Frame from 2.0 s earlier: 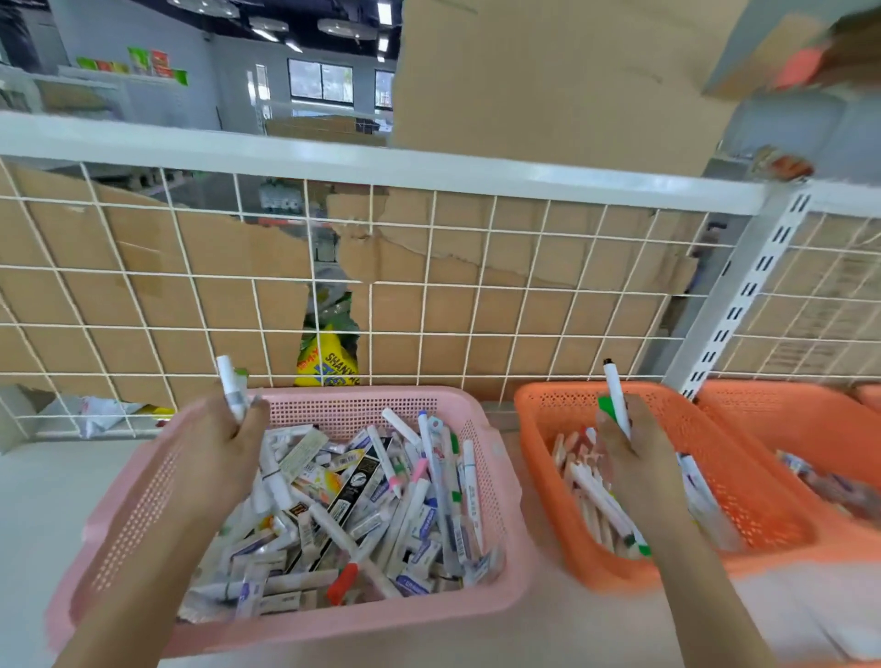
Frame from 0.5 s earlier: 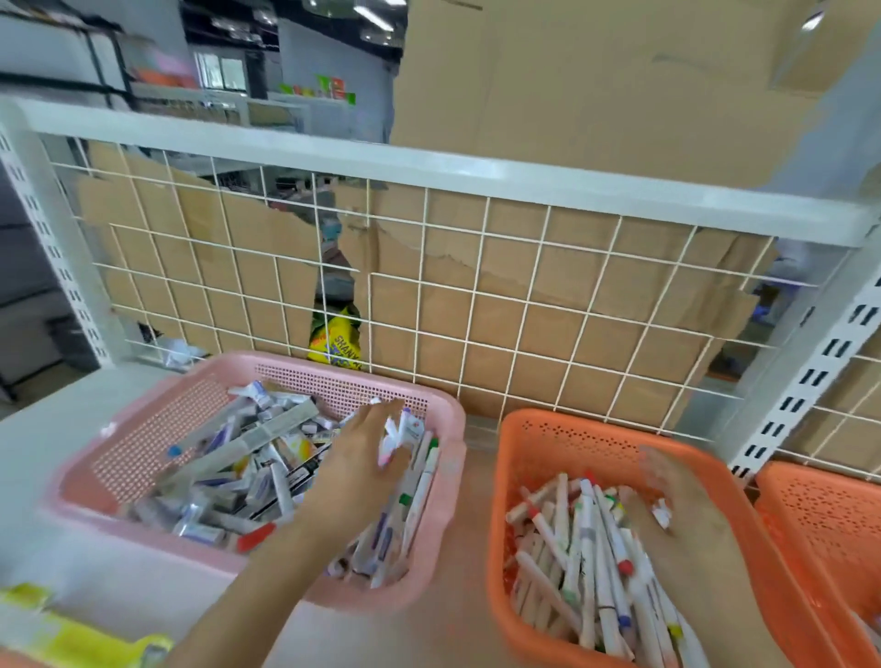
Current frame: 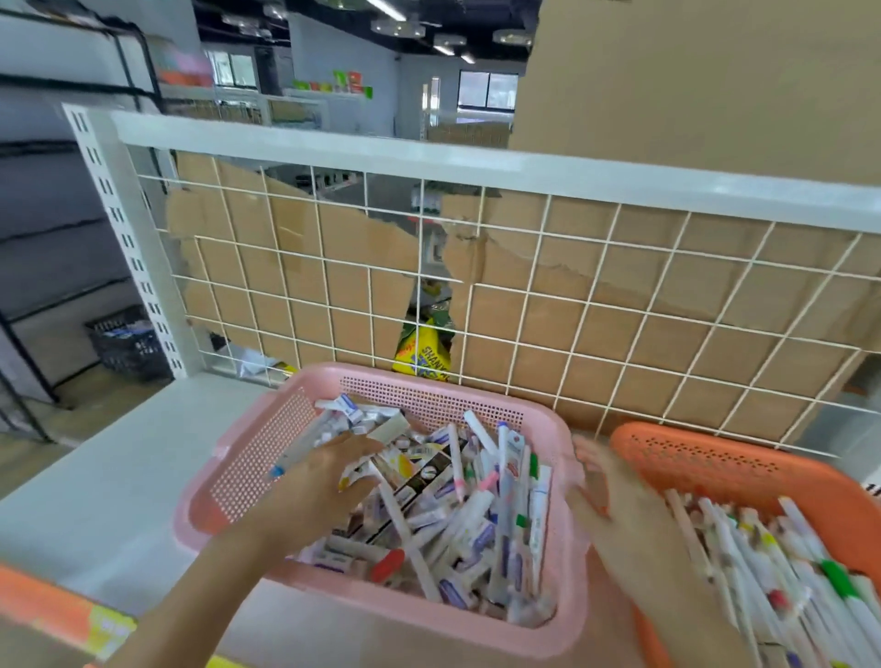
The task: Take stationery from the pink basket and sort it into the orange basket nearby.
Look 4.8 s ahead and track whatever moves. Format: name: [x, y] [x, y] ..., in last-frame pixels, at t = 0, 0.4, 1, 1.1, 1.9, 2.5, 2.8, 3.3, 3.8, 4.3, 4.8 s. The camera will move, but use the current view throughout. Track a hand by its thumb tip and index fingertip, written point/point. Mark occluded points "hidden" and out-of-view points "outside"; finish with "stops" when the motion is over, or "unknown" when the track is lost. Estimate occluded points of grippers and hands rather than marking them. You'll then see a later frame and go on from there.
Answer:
handful of small wrapped erasers: hidden hidden hidden hidden [365, 493] [366, 458] [377, 452] [498, 532] outside outside outside
handful of blue-and-white erasers: hidden hidden hidden hidden [442, 469] [511, 468] [615, 541] outside hidden hidden outside
left hand: [377, 470]/[390, 436] [371, 523]/[391, 474] [362, 512]/[396, 477] [363, 514]/[387, 484] [369, 502]/[388, 480] [370, 464]/[387, 444] [378, 466]/[394, 443] [501, 548]/[526, 524] outside outside outside
right hand: [563, 487]/[564, 434] [463, 477]/[462, 436] [468, 491]/[420, 461] [462, 489]/[428, 462] [429, 469]/[432, 438] [492, 463]/[495, 427] [586, 534]/[606, 507] outside unknown

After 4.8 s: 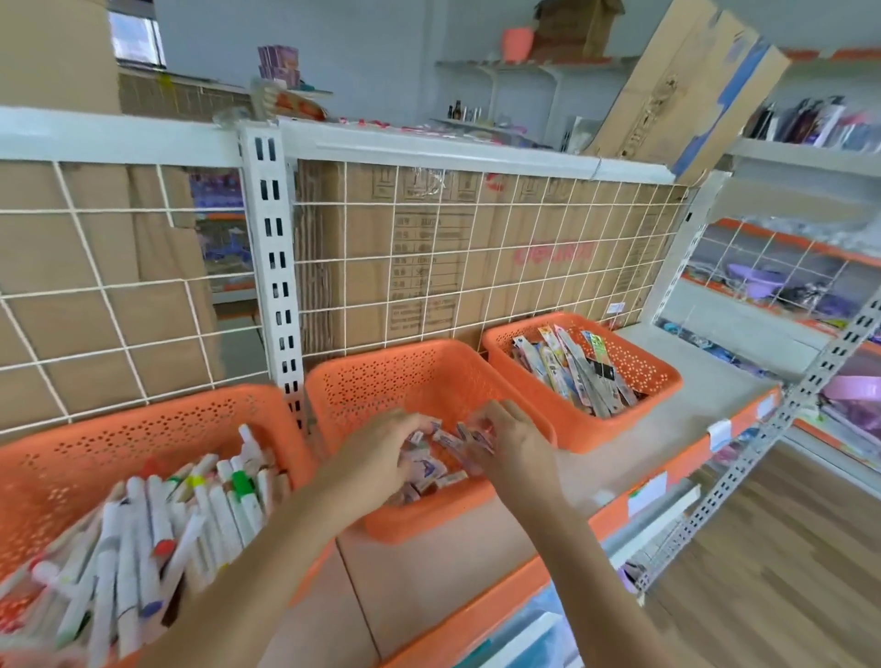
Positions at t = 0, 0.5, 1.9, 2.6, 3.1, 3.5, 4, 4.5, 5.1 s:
left hand: [415, 445]/[440, 414] [321, 534]/[327, 487] outside outside outside outside outside outside outside
right hand: [467, 442]/[471, 420] [536, 532]/[543, 505] outside outside outside outside outside outside outside

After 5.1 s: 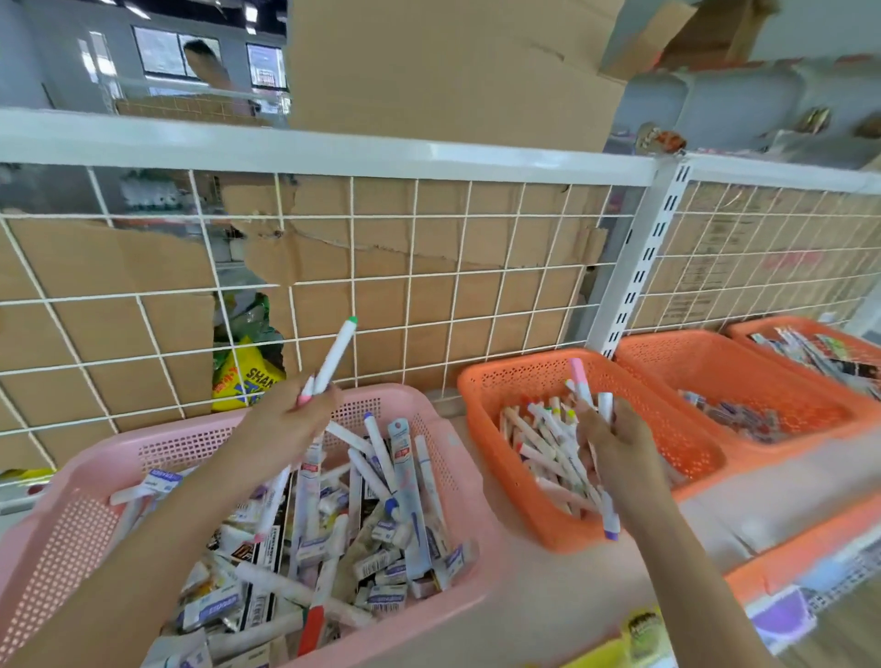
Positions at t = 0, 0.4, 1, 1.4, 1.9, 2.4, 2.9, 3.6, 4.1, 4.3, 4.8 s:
white markers with pink and blue caps: [595, 438] [642, 405] [607, 423] [607, 423] [607, 423] [607, 423] [607, 423] [607, 423] hidden hidden hidden
white markers with green and purple tips: [311, 397] [433, 384] [535, 410] hidden hidden hidden hidden hidden hidden hidden hidden
handful of small wrapped erasers: hidden hidden hidden hidden hidden hidden [215, 578] [202, 547] [323, 497] [401, 473] [574, 400]
handful of blue-and-white erasers: hidden hidden hidden hidden hidden hidden [371, 545] [411, 464] [605, 472] [691, 479] [819, 425]
left hand: [339, 389]/[326, 414] [452, 369]/[453, 392] [545, 409]/[509, 353] [514, 424]/[497, 392] [300, 501]/[294, 455] [213, 566]/[222, 534] [230, 591]/[242, 552] [214, 563]/[219, 536] [330, 522]/[344, 492] [410, 488]/[416, 463] [589, 415]/[585, 389]
right hand: [581, 401]/[587, 425] [631, 371]/[627, 387] [622, 403]/[603, 361] [609, 393]/[598, 362] [528, 426]/[515, 401] [375, 514]/[352, 491] [349, 566]/[341, 540] [391, 466]/[386, 453] [583, 481]/[582, 466] [665, 482]/[668, 464] [795, 423]/[796, 408]

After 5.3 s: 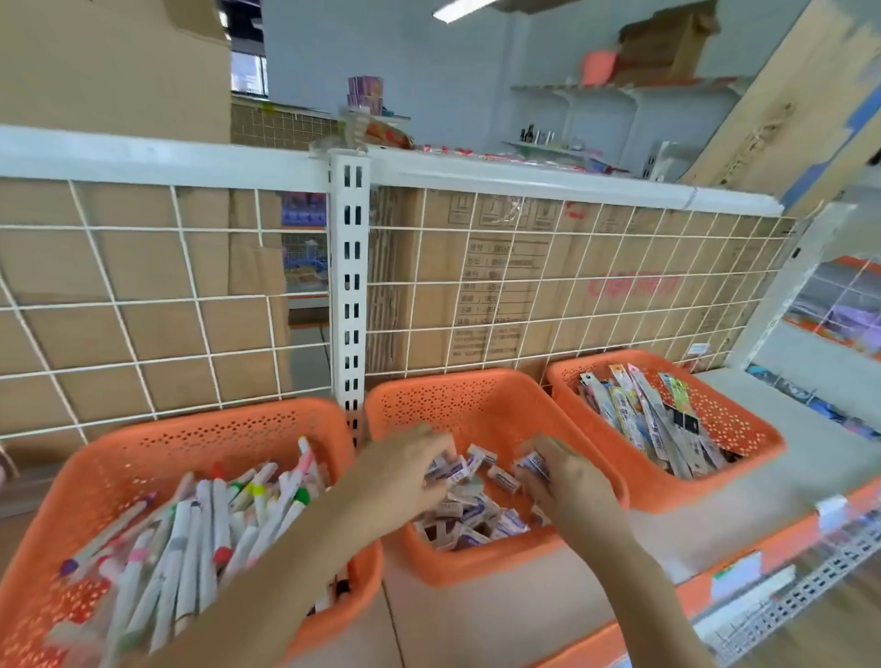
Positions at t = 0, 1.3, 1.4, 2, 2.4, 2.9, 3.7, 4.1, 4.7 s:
pair of white markers, one blue-tipped: hidden hidden hidden outside outside outside outside outside [236, 435]
left hand: [454, 472]/[460, 456] outside outside outside outside outside outside outside outside
right hand: [517, 465]/[516, 455] [302, 501]/[297, 466] [253, 524]/[243, 479] outside outside outside outside outside [229, 434]/[235, 450]

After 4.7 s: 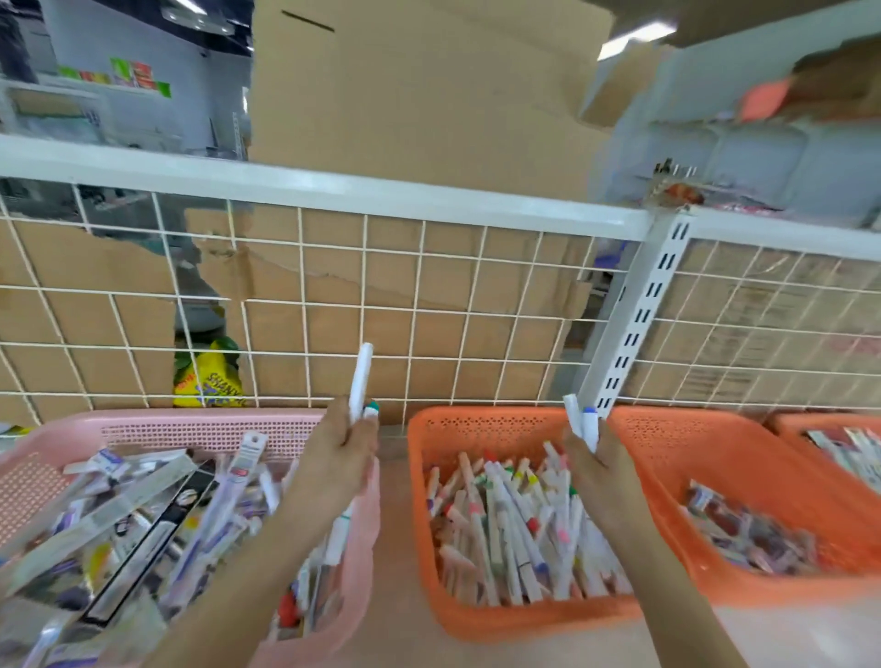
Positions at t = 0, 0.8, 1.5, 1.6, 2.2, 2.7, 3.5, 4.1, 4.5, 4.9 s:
pair of white markers, one teal-tipped: [358, 410] [500, 539] hidden hidden hidden hidden hidden hidden hidden hidden
white markers with blue and red caps: [280, 546] [280, 546] [280, 546] [280, 546] [277, 502] [373, 429] [371, 464] [368, 464] [368, 462] [438, 455]
white markers with green band: [317, 530] [317, 530] [317, 530] [317, 530] [317, 530] [317, 530] [330, 545] [328, 534] [323, 533] [257, 484]
left hand: [367, 412]/[364, 431] [454, 494]/[465, 452] [142, 511]/[171, 472] [124, 515]/[151, 478] [120, 510]/[151, 475] [199, 499]/[227, 479] [326, 498]/[332, 503] [331, 506]/[324, 515] [333, 495]/[337, 522] [281, 445]/[268, 460]
right hand: [561, 428]/[570, 442] [553, 483]/[556, 455] [299, 473]/[298, 435] [265, 487]/[266, 458] [282, 513]/[284, 501] [362, 446]/[369, 440] [361, 483]/[375, 462] [361, 485]/[367, 481] [361, 485]/[368, 481] [422, 470]/[435, 465]

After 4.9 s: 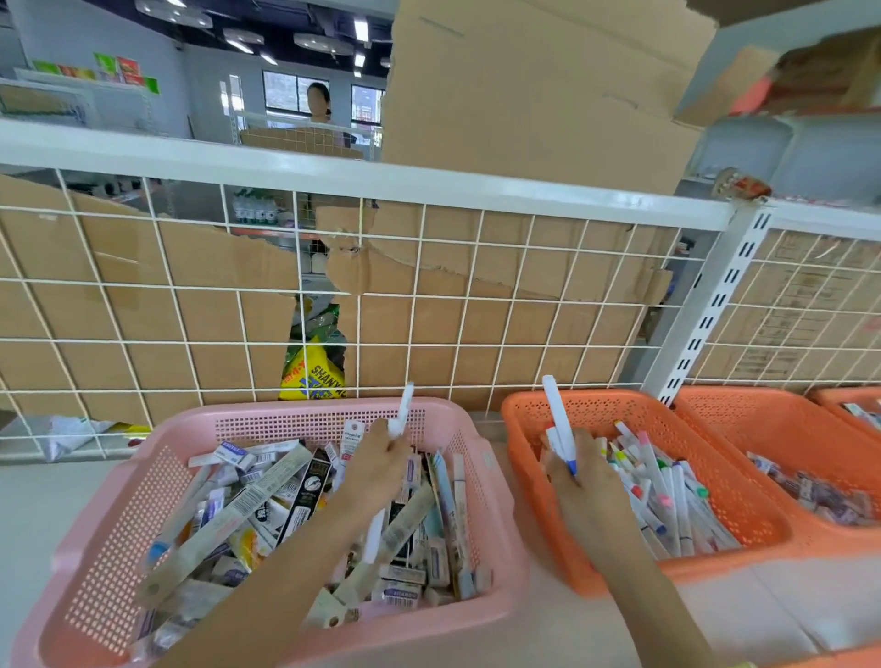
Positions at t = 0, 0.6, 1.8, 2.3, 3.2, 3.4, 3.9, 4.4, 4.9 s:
white markers with blue and red caps: [562, 434] [727, 434] [645, 479] stops
white markers with green band: [388, 468] [390, 450] [624, 484] stops
black refill pack and clear ruler: [303, 503] [303, 503] [303, 503] [303, 503] [296, 522] [298, 518] [283, 467] [276, 429] [264, 416]
white pen refill packs: [347, 455] [347, 455] [347, 455] [347, 455] [343, 499] [360, 508] [373, 486] [394, 402] [489, 396]
left hand: [402, 432]/[399, 444] [404, 411]/[404, 422] [500, 450]/[492, 429] [303, 484]/[299, 452] [322, 491]/[293, 464] [316, 518]/[295, 472] [287, 472]/[272, 474] [280, 443]/[270, 450] [276, 424]/[275, 426]
right hand: [548, 448]/[555, 444] [715, 453]/[717, 455] [660, 428]/[650, 399] [518, 442]/[511, 410] [348, 471]/[381, 478] [335, 494]/[374, 454] [363, 471]/[376, 473] [385, 380]/[384, 395] [472, 388]/[476, 384]

